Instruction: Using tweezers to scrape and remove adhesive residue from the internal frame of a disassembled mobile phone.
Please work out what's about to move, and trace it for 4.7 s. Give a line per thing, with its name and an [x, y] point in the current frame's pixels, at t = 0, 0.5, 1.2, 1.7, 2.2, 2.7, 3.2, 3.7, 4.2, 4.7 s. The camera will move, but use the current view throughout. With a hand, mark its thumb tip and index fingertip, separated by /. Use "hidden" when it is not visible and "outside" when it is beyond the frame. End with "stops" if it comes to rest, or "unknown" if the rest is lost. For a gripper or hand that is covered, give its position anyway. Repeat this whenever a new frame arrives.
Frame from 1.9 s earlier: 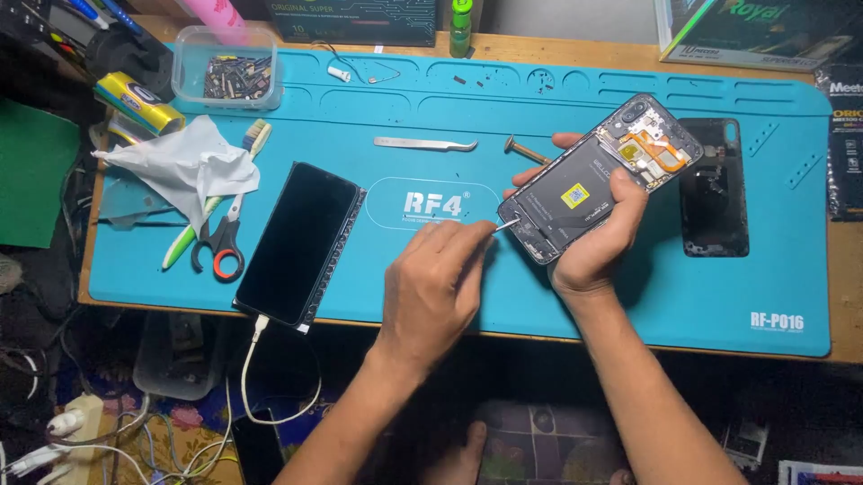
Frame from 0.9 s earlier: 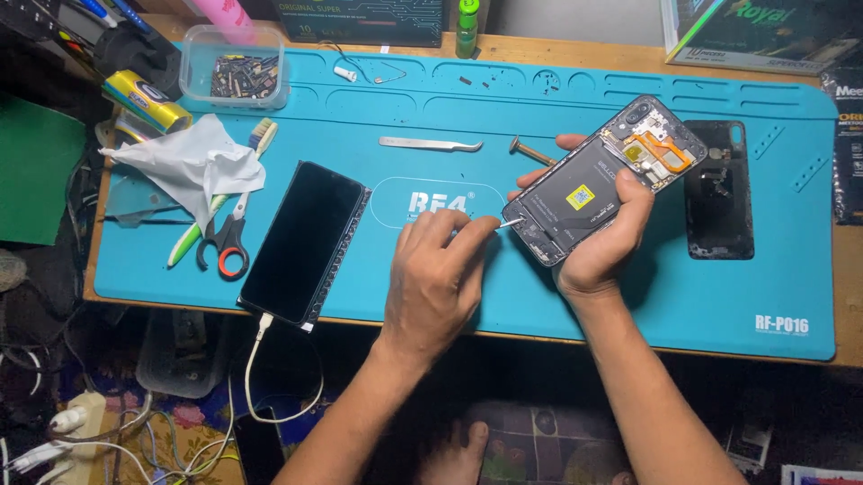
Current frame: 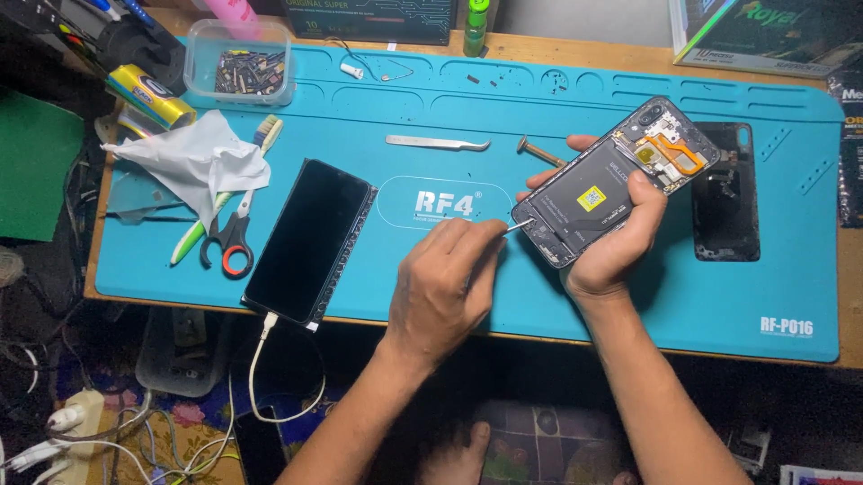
straight metal scraper tool: [504, 232] [507, 229] [507, 233] [502, 230] [502, 229] [510, 228] [511, 228] [500, 233] [488, 239] [497, 225]

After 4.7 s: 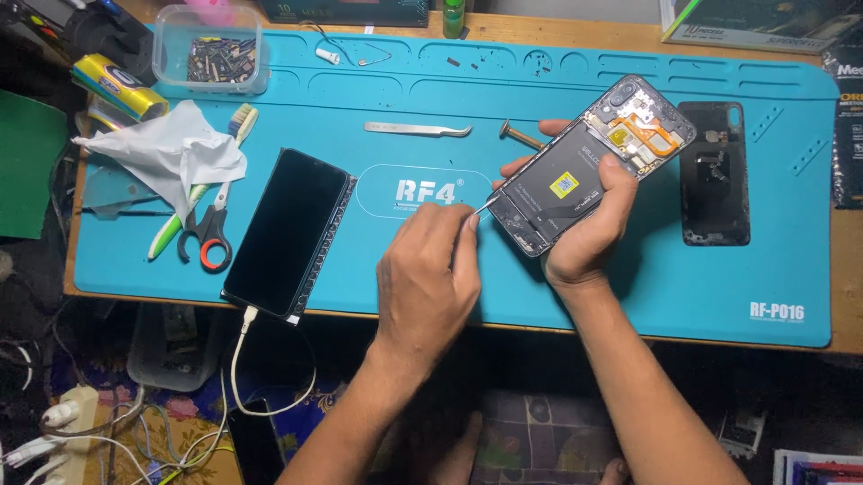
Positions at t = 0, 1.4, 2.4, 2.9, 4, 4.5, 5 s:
opened phone with exposed battery: [592, 166] [592, 168] [643, 174] [637, 174] [629, 169] stops
straight metal scraper tool: [476, 213] [465, 222] [435, 232] [425, 228] [424, 233] [424, 231] [420, 221]
left hand: [468, 221]/[474, 221] [476, 221]/[474, 223] [450, 220]/[463, 220] [441, 211]/[453, 212] [445, 213]/[470, 213] [436, 219]/[449, 197] [438, 196]/[444, 162]
right hand: [606, 160]/[544, 132] [609, 161]/[547, 131] [663, 176]/[618, 125] [657, 172]/[607, 123] [647, 169]/[595, 122] [648, 168]/[595, 122] [622, 162]/[595, 119]

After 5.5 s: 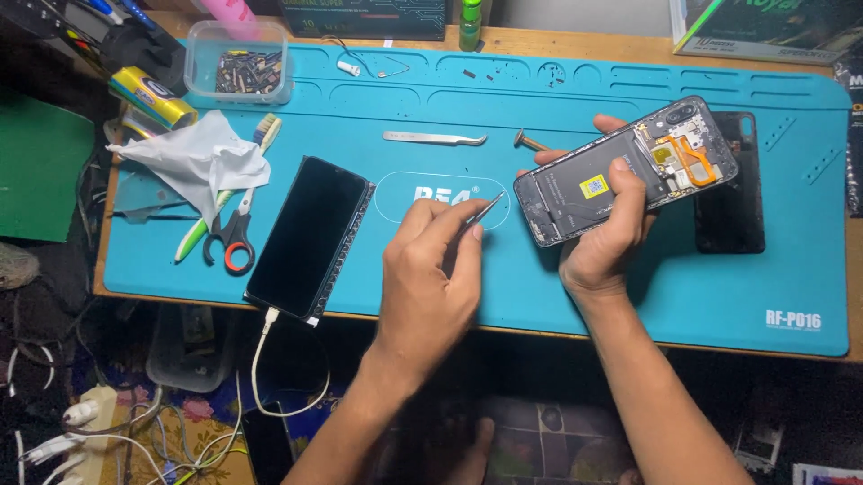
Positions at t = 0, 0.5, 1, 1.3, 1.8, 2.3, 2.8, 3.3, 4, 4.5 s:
straight metal scraper tool: [469, 222] [378, 116] [355, 126] stops
curved metal tweezers: [434, 137] [434, 137] [454, 130] [472, 149] [453, 153] [479, 239] [486, 249] stops
left hand: [473, 228]/[488, 202] [356, 127]/[381, 106] [429, 126]/[443, 127] [455, 183]/[469, 155] [447, 160]/[464, 138] [501, 227]/[505, 230] [516, 235]/[508, 191] [515, 231]/[510, 190] [519, 234]/[510, 191] [523, 239]/[511, 195]
right hand: [616, 165]/[597, 125] [618, 166]/[594, 124] [607, 171]/[599, 123] [599, 166]/[611, 121] [596, 169]/[607, 122] [573, 157]/[601, 120] stops

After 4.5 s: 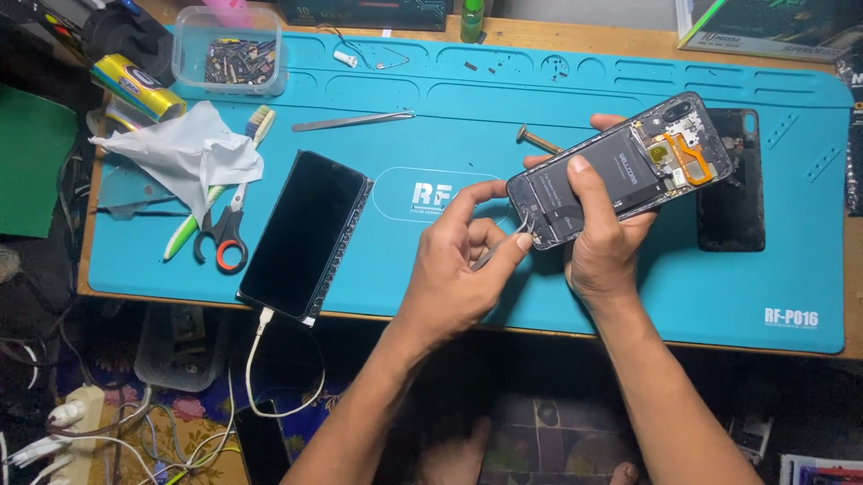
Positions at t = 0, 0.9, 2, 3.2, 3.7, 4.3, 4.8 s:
curved metal tweezers: [489, 253] [480, 226] [482, 227] [482, 225] [470, 228] [487, 242] [488, 244]
left hand: [526, 238]/[514, 192] [526, 213]/[515, 232] [514, 219]/[493, 250] [517, 212]/[511, 249] [488, 224]/[487, 244] [514, 231]/[519, 210] [515, 232]/[524, 211]

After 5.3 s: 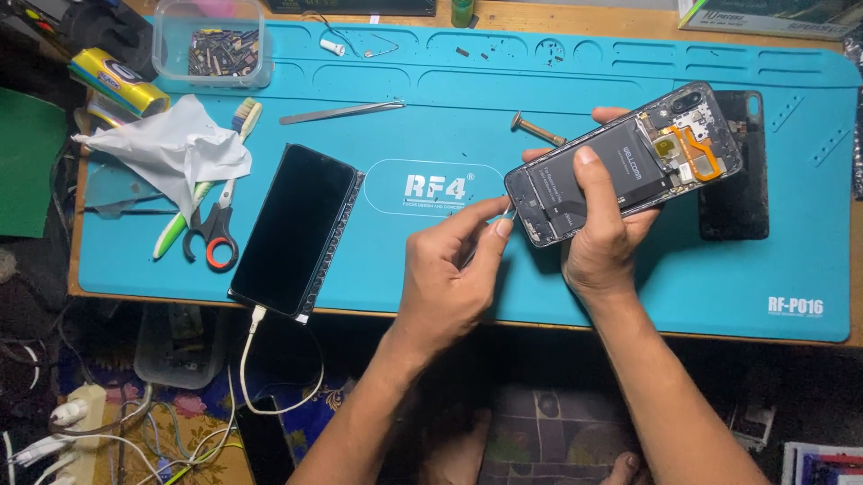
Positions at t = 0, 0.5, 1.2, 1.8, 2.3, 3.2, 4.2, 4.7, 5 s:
curved metal tweezers: [479, 240] [481, 251] [479, 250] [479, 247] [478, 240] [477, 240] [477, 224] [469, 225] [471, 216]
left hand: [505, 226]/[519, 202] [515, 233]/[523, 204] [514, 229]/[524, 206] [514, 227]/[522, 198] [507, 220]/[522, 202] [506, 220]/[520, 210] [509, 207]/[516, 211] [513, 209]/[516, 203] [501, 187]/[518, 207]

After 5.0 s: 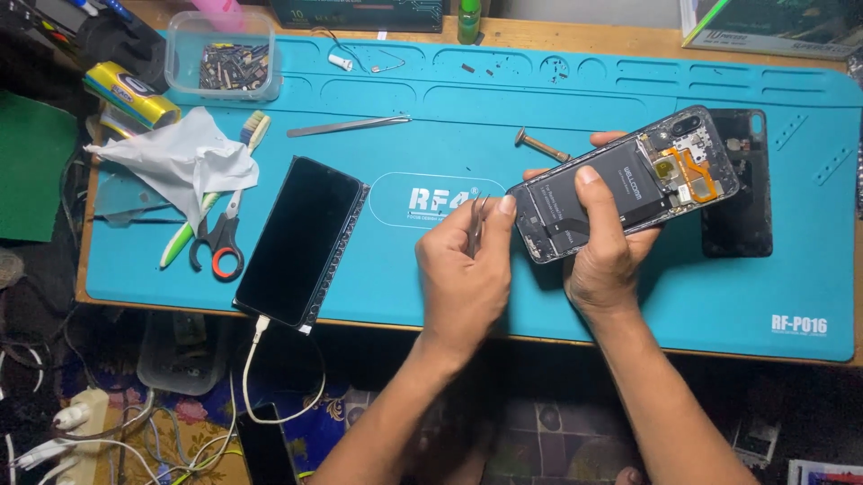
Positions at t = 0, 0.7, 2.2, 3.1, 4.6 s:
curved metal tweezers: [475, 230] [454, 243] [468, 253] [473, 257] [466, 248]
left hand: [504, 203]/[521, 222] [476, 224]/[487, 210] [497, 232]/[511, 225] [504, 242]/[512, 210] [496, 233]/[512, 217]
right hand: [581, 174]/[601, 147] [566, 172]/[599, 143] [568, 174]/[591, 141] [556, 173]/[591, 143] [573, 176]/[585, 148]

